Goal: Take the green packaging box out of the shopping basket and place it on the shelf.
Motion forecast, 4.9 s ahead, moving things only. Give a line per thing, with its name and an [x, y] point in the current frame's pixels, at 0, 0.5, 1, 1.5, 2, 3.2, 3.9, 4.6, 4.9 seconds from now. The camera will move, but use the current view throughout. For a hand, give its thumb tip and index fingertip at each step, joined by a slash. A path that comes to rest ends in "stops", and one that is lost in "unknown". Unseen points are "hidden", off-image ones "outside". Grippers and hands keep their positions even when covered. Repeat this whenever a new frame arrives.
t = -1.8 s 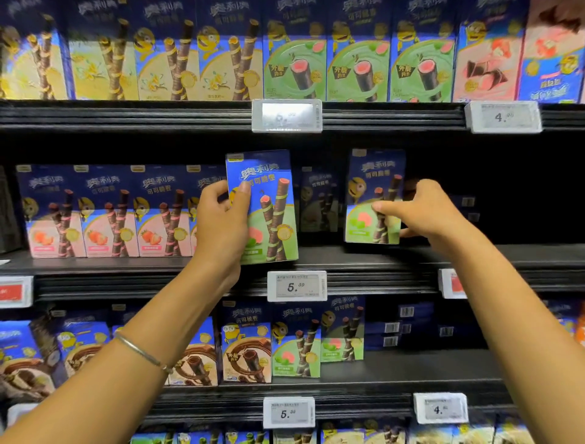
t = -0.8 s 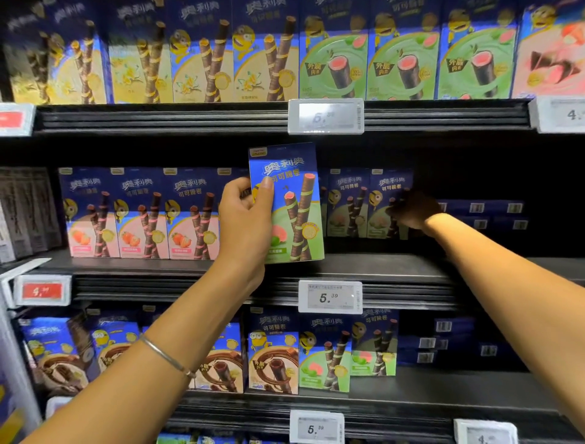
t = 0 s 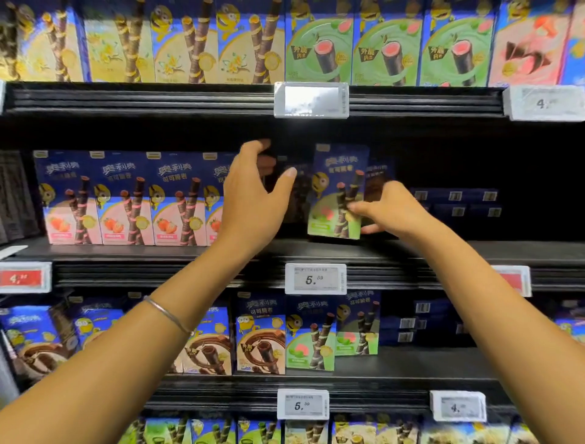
green and blue wafer roll box: [337, 192] [306, 194] [292, 192] [289, 191] [289, 192] [289, 191] [288, 193] hidden hidden
left hand: [291, 170]/[271, 146] [265, 187]/[235, 167] [265, 191]/[237, 161] [265, 191]/[237, 162] [267, 185]/[239, 139] [265, 193]/[234, 160] [274, 195]/[243, 154] outside outside
right hand: [348, 208]/[351, 203] [317, 197]/[328, 195] [305, 194]/[322, 190] [300, 188]/[313, 193] [301, 201]/[315, 198] [308, 212]/[313, 204] [324, 204]/[329, 201] outside outside

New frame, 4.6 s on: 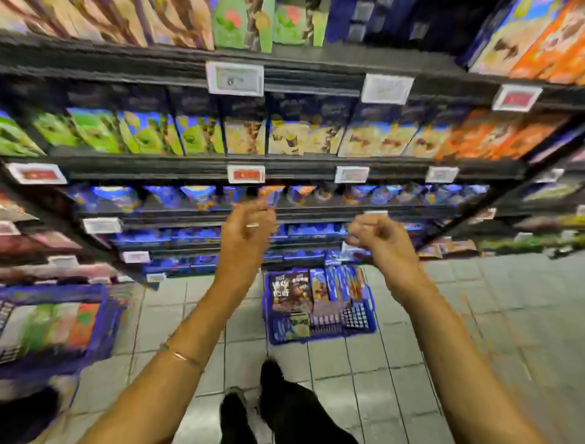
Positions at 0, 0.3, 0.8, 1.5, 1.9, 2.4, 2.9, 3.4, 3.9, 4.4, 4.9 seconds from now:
green and blue wafer roll box: [292, 326] [292, 326] [292, 326] [309, 326] [299, 312] [293, 313] [286, 307] [296, 319] hidden hidden hidden
green and blue wafer roll box: hidden hidden hidden hidden [304, 335] [295, 331] [315, 323] [303, 313] [292, 312] stops
green and blue wafer roll box: hidden hidden hidden hidden hidden hidden [299, 339] [299, 339] [293, 335] [301, 329] [318, 303]
left hand: [269, 214]/[269, 206] [294, 304]/[295, 310] [287, 307]/[289, 313] [279, 301]/[284, 308] [295, 303]/[295, 299] [288, 302]/[288, 299] [278, 297]/[281, 292] [292, 299]/[292, 294] [292, 300]/[281, 295] [289, 299]/[284, 294] [287, 296]/[288, 295]
right hand: [352, 228]/[353, 224] [357, 323]/[356, 319] [308, 320]/[310, 321] [314, 317]/[313, 316] [308, 307]/[301, 305] [296, 327]/[297, 321] [318, 315]/[326, 309] [306, 306]/[308, 300] [299, 334]/[303, 333] [309, 315]/[307, 320] [328, 293]/[322, 290]

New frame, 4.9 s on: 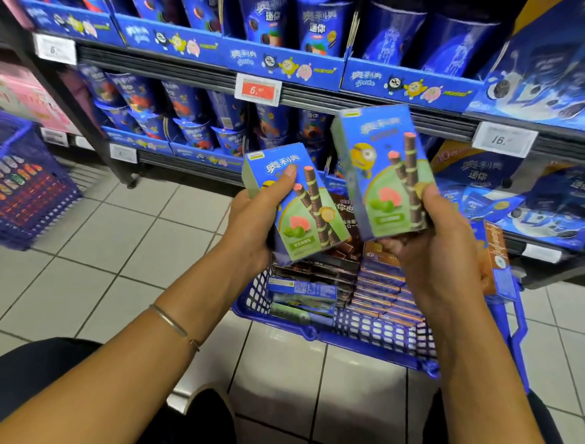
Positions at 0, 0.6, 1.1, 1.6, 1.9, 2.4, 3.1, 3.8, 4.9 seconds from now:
green and blue wafer roll box: hidden [268, 227] [263, 223] [228, 112] outside hidden hidden hidden hidden
green and blue wafer roll box: [386, 171] [295, 178] [294, 179] [279, 114] outside hidden hidden hidden hidden
green and blue wafer roll box: [303, 290] [303, 290] [292, 288] [301, 269] [396, 40] hidden hidden hidden hidden
left hand: [295, 173]/[302, 185] [285, 164]/[297, 168] [285, 161]/[295, 167] [270, 117]/[276, 125] outside unknown
right hand: [422, 186]/[400, 188] [377, 210]/[332, 221] [317, 303]/[318, 280] [313, 282]/[325, 283] [421, 135]/[412, 165] unknown

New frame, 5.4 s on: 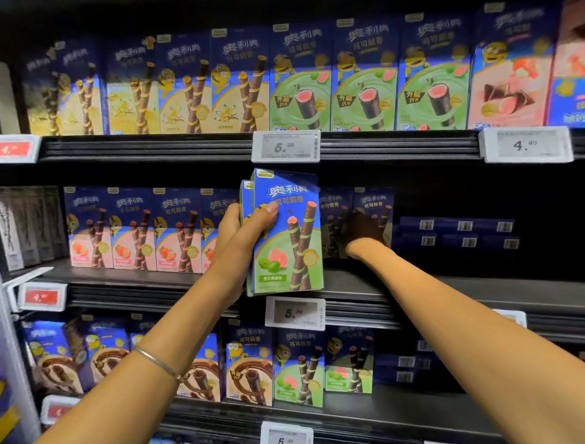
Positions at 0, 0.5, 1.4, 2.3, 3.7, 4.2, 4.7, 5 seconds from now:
green and blue wafer roll box: [247, 209] [246, 206] hidden hidden [225, 235] [221, 229] [226, 226] [277, 229]
green and blue wafer roll box: hidden hidden [309, 234] [299, 233] [317, 229] [287, 225] stops
green and blue wafer roll box: [287, 232] [289, 232] [347, 220] [370, 224] stops
green and blue wafer roll box: [335, 224] [336, 223] hidden [322, 220] stops
left hand: [275, 210]/[268, 211] [277, 210]/[269, 211] [304, 192]/[297, 206] [286, 193]/[280, 210] [207, 205]/[197, 201] [201, 204]/[194, 200] [206, 201]/[199, 198] [261, 204]/[257, 201]
right hand: [338, 221]/[352, 217] [346, 232]/[351, 220] [350, 232]/[360, 224] [369, 232]/[396, 214] [334, 244]/[341, 247] [298, 238]/[310, 224] [304, 230]/[316, 227] [290, 233]/[297, 223]

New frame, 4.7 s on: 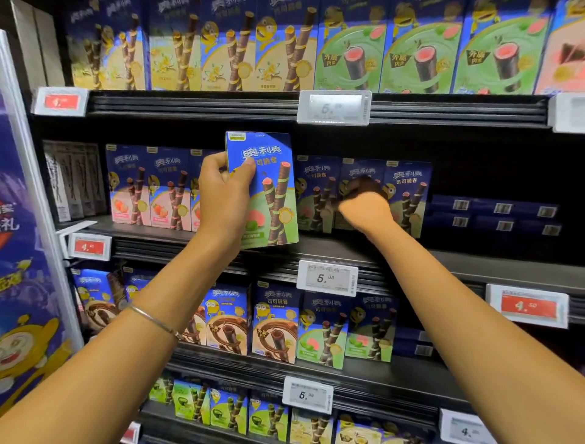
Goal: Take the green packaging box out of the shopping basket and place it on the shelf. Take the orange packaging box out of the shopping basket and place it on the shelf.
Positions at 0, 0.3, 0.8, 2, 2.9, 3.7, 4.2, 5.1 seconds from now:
green and blue wafer roll box: [263, 189] [315, 194] [390, 204] [360, 198] [361, 197] [403, 206] stops
left hand: [246, 162]/[238, 160] [300, 169]/[294, 167] [332, 206]/[335, 160] [319, 209]/[342, 143] [328, 214]/[343, 145] [361, 195]/[347, 177] outside outside
right hand: [336, 201]/[347, 199] [329, 199]/[334, 191] [401, 219]/[409, 225] [374, 213]/[388, 194] [371, 210]/[387, 199] [451, 208]/[450, 202] outside outside

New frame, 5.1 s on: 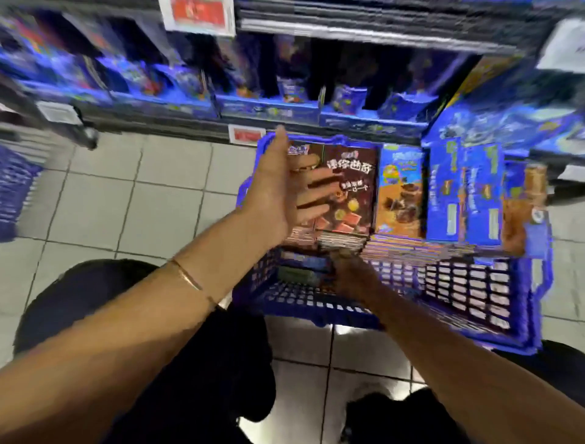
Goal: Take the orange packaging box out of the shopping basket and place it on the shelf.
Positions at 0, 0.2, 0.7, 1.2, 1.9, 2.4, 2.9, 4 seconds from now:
green and blue wafer roll box: [302, 276] [302, 276] [303, 269] [480, 110] hidden hidden hidden hidden
green and blue box with single roll picture: [304, 261] [301, 259] [305, 256] [419, 218] hidden hidden hidden hidden
left hand: [281, 131]/[320, 163] [294, 121]/[332, 156] [292, 116]/[333, 149] [137, 50]/[192, 95] unknown
right hand: [322, 281]/[331, 265] [321, 282]/[326, 252] [331, 284]/[331, 254] outside/[515, 196] unknown

